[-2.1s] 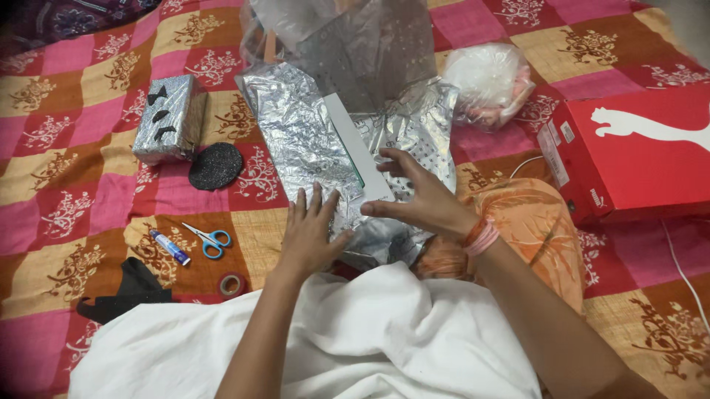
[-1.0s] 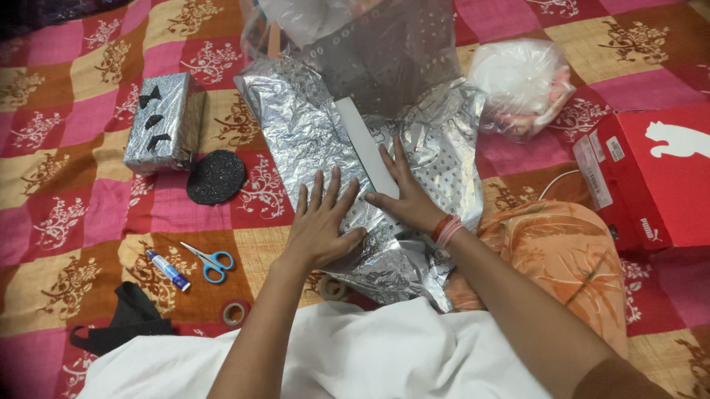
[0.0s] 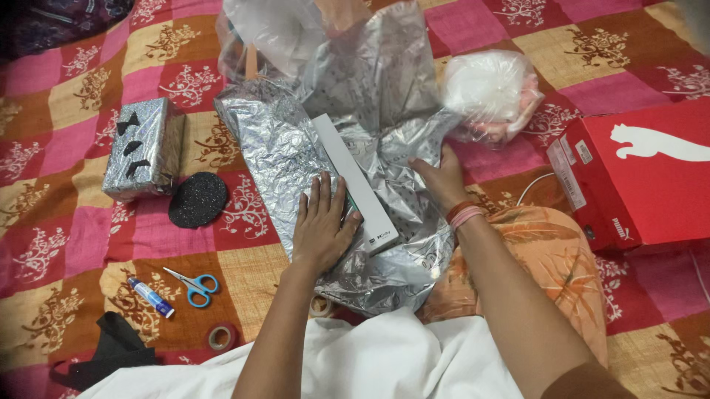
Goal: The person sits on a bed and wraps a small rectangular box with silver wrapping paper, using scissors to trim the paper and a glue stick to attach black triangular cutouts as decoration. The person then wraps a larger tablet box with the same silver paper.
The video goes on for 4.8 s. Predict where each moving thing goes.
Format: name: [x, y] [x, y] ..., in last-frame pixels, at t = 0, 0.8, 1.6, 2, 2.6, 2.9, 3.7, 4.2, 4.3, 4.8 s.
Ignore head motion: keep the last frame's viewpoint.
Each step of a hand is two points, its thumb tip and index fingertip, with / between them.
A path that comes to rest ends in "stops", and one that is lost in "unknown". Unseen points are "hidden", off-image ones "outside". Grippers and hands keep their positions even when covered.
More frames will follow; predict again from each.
large silver wrapping paper sheet: [344, 172] [327, 182] [326, 181] [312, 174] [312, 181] [313, 181] [309, 188] [321, 191] stops
left hand: [359, 214]/[339, 177] [298, 187]/[294, 175] [291, 128]/[283, 141] [252, 163]/[251, 173] [222, 171]/[231, 174] [332, 178]/[288, 142] [253, 165]/[258, 174] [260, 177]/[256, 173] [258, 174]/[259, 176] [261, 209]/[256, 212]
right hand: [412, 160]/[422, 145] [329, 209]/[313, 175] [336, 227]/[304, 193] [335, 235]/[301, 209] [335, 244]/[306, 218] [334, 247]/[301, 225] [313, 219]/[290, 204] [266, 236]/[250, 194] [264, 236]/[253, 194] [277, 230]/[249, 190]

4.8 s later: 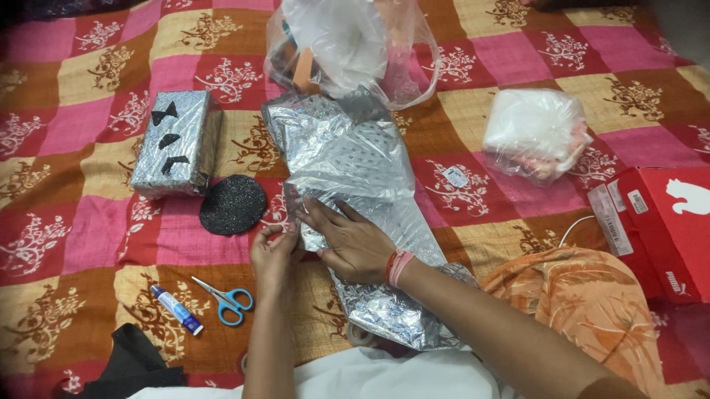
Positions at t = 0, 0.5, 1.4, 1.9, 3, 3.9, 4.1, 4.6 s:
large silver wrapping paper sheet: [366, 216] [361, 218] [369, 221] [373, 219] [366, 217] [355, 214] [350, 212] [346, 214]
left hand: [293, 224]/[283, 225] [304, 225]/[295, 232] [308, 223]/[306, 216] [311, 221]/[305, 222] [307, 232]/[296, 223] [270, 156]/[274, 151] [266, 157]/[271, 155] [267, 164]/[270, 161]
right hand: [323, 252]/[300, 205] [349, 154]/[343, 114] [278, 145]/[296, 106] [287, 123]/[275, 102] [310, 224]/[311, 174] [318, 208]/[323, 177] [336, 189]/[366, 150] [313, 207]/[352, 149]

